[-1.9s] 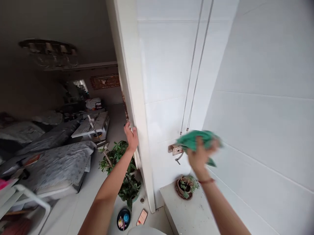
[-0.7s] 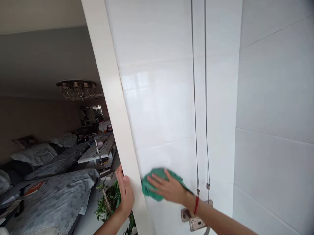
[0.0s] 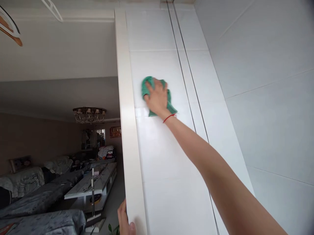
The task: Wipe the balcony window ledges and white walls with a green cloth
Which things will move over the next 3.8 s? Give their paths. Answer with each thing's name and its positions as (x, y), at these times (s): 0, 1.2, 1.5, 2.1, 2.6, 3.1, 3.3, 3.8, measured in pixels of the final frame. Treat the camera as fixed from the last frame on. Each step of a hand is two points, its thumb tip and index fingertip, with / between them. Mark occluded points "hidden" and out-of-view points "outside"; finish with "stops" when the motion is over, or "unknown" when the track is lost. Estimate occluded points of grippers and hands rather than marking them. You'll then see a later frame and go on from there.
green cleaning cloth: (157, 96) (184, 126) (201, 193) (157, 230) (191, 164) outside outside outside
left hand: (125, 218)/(123, 198) (130, 221)/(125, 200) (130, 221)/(125, 201) (130, 223)/(128, 200) (134, 222)/(125, 197) (123, 228)/(111, 199) (122, 220)/(108, 202) (125, 221)/(105, 202)
right hand: (146, 95)/(146, 83) (177, 129)/(181, 115) (191, 193)/(201, 174) outside/(143, 219) (179, 168)/(184, 152) outside outside outside

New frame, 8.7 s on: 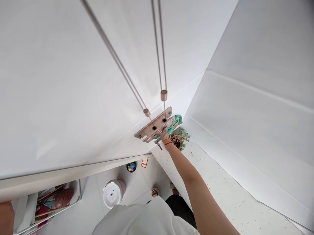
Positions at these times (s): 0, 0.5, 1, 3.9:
green cleaning cloth: hidden (122, 149) outside hidden

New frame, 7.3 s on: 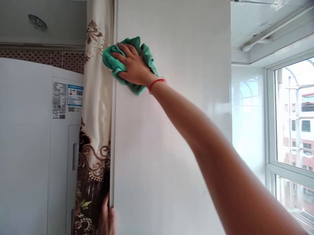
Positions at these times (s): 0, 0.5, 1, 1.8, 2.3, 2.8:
green cleaning cloth: (130, 64) (223, 54) (116, 59) (140, 86) (196, 103) (194, 119)
right hand: (124, 70)/(123, 54) (220, 29)/(200, 43) (102, 63)/(104, 54) (119, 96)/(119, 76) (171, 110)/(181, 91) (181, 127)/(177, 118)

